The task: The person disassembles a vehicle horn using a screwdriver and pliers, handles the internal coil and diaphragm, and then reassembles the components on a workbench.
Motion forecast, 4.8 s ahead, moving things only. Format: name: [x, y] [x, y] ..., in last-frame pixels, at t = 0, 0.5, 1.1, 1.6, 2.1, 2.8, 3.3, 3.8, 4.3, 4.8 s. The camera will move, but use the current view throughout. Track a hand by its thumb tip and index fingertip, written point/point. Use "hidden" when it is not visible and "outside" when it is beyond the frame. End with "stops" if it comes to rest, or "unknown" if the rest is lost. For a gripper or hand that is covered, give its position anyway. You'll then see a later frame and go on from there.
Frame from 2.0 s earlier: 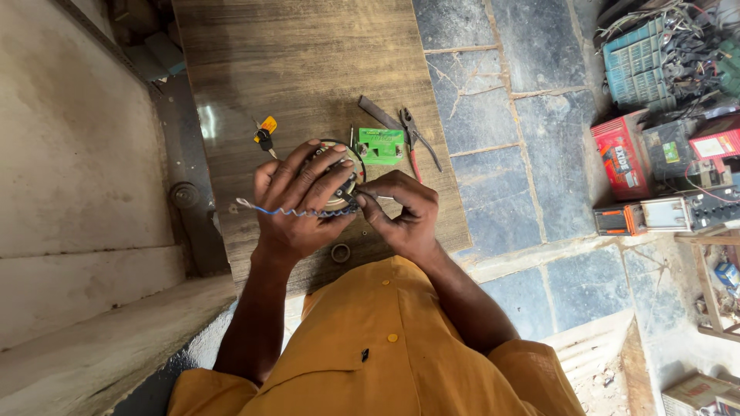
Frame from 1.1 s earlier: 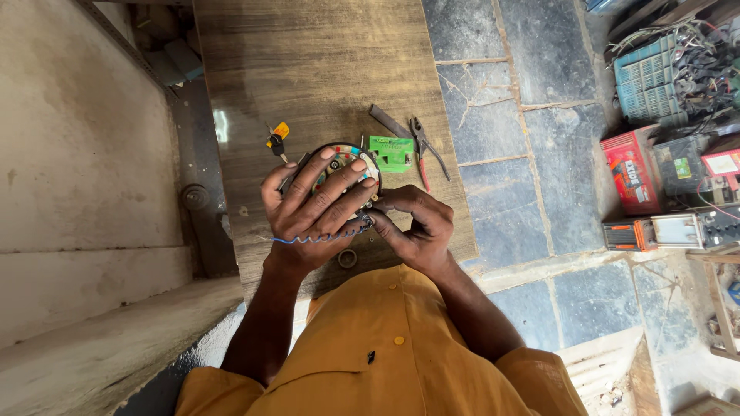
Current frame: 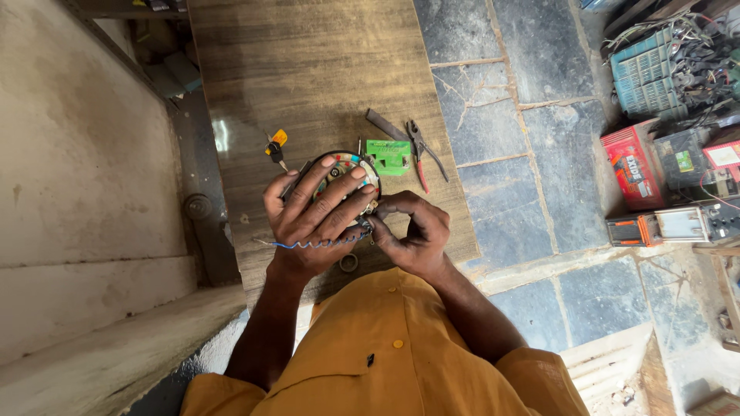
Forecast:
left hand: [373, 214]/[372, 191] [373, 210]/[371, 191] [366, 205]/[370, 189] [358, 209]/[367, 187] [362, 207]/[366, 187] [374, 218]/[371, 191] stops

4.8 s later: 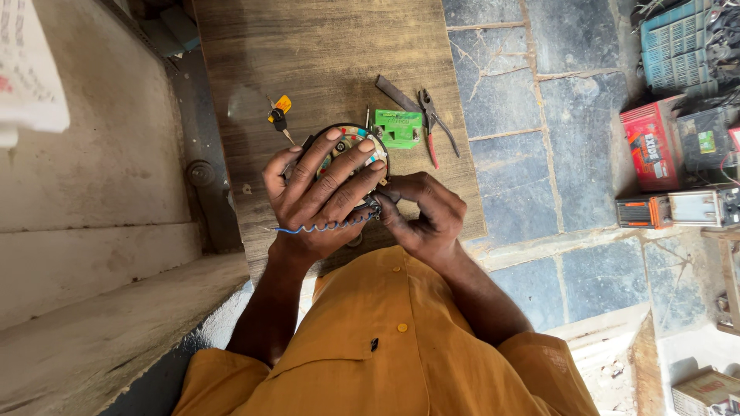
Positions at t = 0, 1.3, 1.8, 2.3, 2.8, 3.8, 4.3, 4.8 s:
round black vehicle horn with metal back and coiled blue wire: [351, 162] [351, 168] [354, 165] [348, 165] [297, 177] [325, 160] [327, 149] [320, 149]
green-handled screwdriver: hidden [520, 173] [520, 173] [520, 173] [520, 173] [354, 154] [386, 186] [386, 184]
left hand: [383, 190]/[382, 168] [375, 195]/[370, 156] [380, 183]/[367, 139] [372, 184]/[358, 131] [309, 157]/[298, 156] [312, 145]/[321, 124] [356, 172]/[327, 117] [350, 173]/[314, 114]
right hand: [380, 199]/[389, 188] [377, 201]/[388, 174] [388, 200]/[389, 188] [381, 191]/[377, 180] [390, 166]/[390, 164] [361, 190]/[369, 167] [349, 183]/[342, 165] [381, 154]/[383, 151]

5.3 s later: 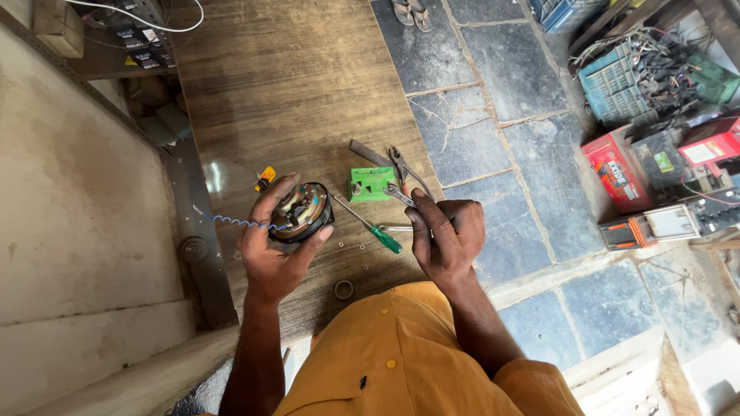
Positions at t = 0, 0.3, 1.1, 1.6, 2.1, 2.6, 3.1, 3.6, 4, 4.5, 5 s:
round black vehicle horn with metal back and coiled blue wire: [299, 213] [307, 214] [302, 217] [312, 225] [312, 223] [315, 217] [315, 220] [315, 220] [315, 223] [313, 221] [319, 222]
open-ended steel wrench: [414, 206] [439, 202] [402, 242] [376, 233] [378, 244] [377, 252] [377, 257] [376, 245] [370, 270] [360, 264] [383, 236]
left hand: [327, 227]/[289, 182] [336, 231]/[300, 184] [335, 228]/[299, 192] [340, 238]/[312, 200] [337, 235]/[310, 200] [338, 232]/[312, 197] [337, 230]/[304, 195] [337, 233]/[305, 196] [341, 236]/[301, 193] [338, 235]/[297, 189] [346, 236]/[302, 192]
right hand: [407, 207]/[419, 193] [451, 208]/[425, 209] [405, 238]/[392, 230] [395, 237]/[380, 233] [391, 253]/[373, 244] [382, 268]/[368, 251] [386, 273]/[370, 258] [388, 256]/[370, 251] [364, 283]/[354, 268] [355, 275]/[349, 259] [393, 243]/[373, 239]

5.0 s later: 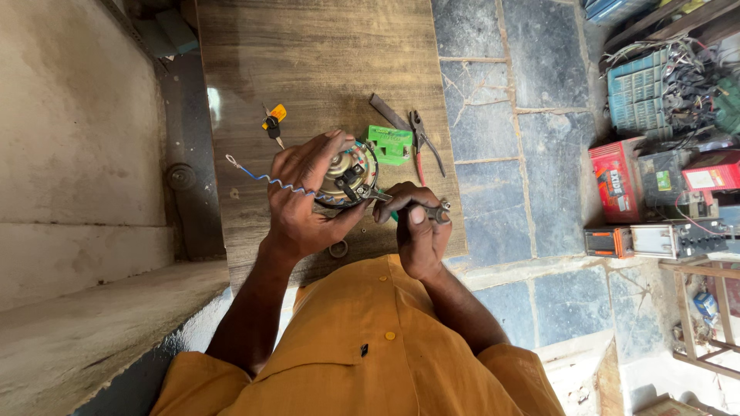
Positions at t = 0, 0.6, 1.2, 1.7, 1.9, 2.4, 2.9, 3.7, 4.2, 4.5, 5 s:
open-ended steel wrench: [408, 203] [406, 205] [400, 218] [394, 210] [363, 216] [406, 189] [400, 204] [411, 181] [403, 188] [401, 194] [399, 204]
right hand: [419, 213]/[396, 204] [420, 210]/[394, 203] [407, 226]/[384, 208] [395, 212]/[381, 208] [355, 216]/[355, 209] [423, 189]/[399, 194] [398, 202]/[389, 197] [425, 182]/[402, 189] [408, 183]/[390, 191] [397, 194]/[387, 192] [395, 199]/[387, 196]

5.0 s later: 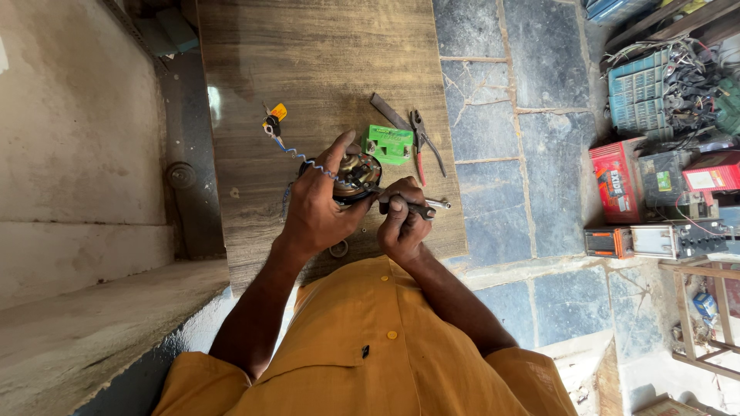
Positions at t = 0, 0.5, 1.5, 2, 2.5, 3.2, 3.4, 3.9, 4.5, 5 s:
round black vehicle horn with metal back and coiled blue wire: [351, 177] [354, 175] [349, 162] [346, 168] [351, 169] [354, 162] [358, 166] [383, 183] [376, 178] [363, 177]
open-ended steel wrench: [401, 202] [389, 213] [412, 193] [406, 197] [403, 204] [395, 190] [444, 172] [423, 172] [436, 188] [427, 188]
left hand: [377, 190]/[350, 130] [375, 192]/[347, 128] [369, 185]/[350, 126] [368, 190]/[348, 133] [370, 190]/[349, 130] [374, 186]/[351, 127] [365, 180]/[349, 128] [373, 180]/[379, 148] [393, 202]/[377, 155] [385, 201]/[363, 143]
right hand: [397, 197]/[389, 194] [386, 205]/[386, 205] [423, 195]/[402, 187] [401, 198]/[386, 192] [392, 196]/[384, 193] [387, 187]/[383, 185] [443, 176]/[427, 165] [418, 166]/[408, 158] [438, 192]/[426, 174] [439, 186]/[414, 187]

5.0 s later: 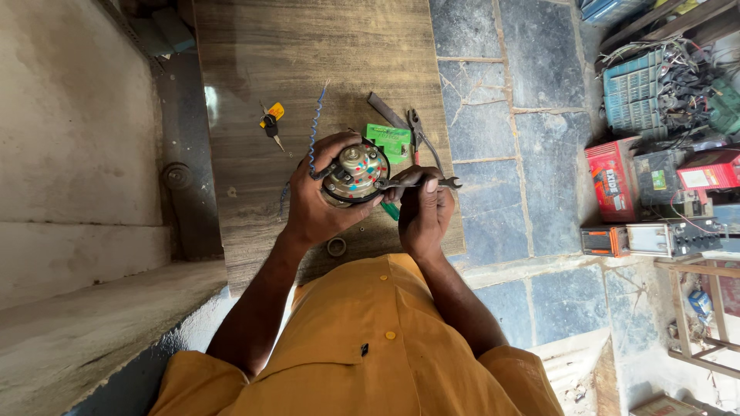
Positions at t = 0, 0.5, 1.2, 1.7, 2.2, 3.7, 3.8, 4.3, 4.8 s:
round black vehicle horn with metal back and coiled blue wire: [355, 173] [351, 174] [345, 171] [350, 177] [349, 176] [339, 189] [339, 191] [338, 196] [340, 207]
open-ended steel wrench: [420, 184] [402, 211] [422, 196] [413, 198] [411, 202] [362, 174] [361, 174] [353, 170] [357, 168]
left hand: [377, 198]/[354, 139] [373, 197]/[348, 143] [372, 196]/[347, 136] [372, 206]/[352, 146] [375, 201]/[350, 146] [351, 196]/[335, 179] [340, 201]/[318, 180] [339, 204]/[334, 182] [343, 204]/[334, 187]
right hand: [431, 182]/[407, 183] [395, 208]/[388, 198] [437, 199]/[408, 193] [417, 201]/[399, 196] [409, 201]/[396, 193] [350, 190]/[352, 163] [350, 194]/[350, 166] [348, 192]/[351, 166] [366, 188]/[365, 166]

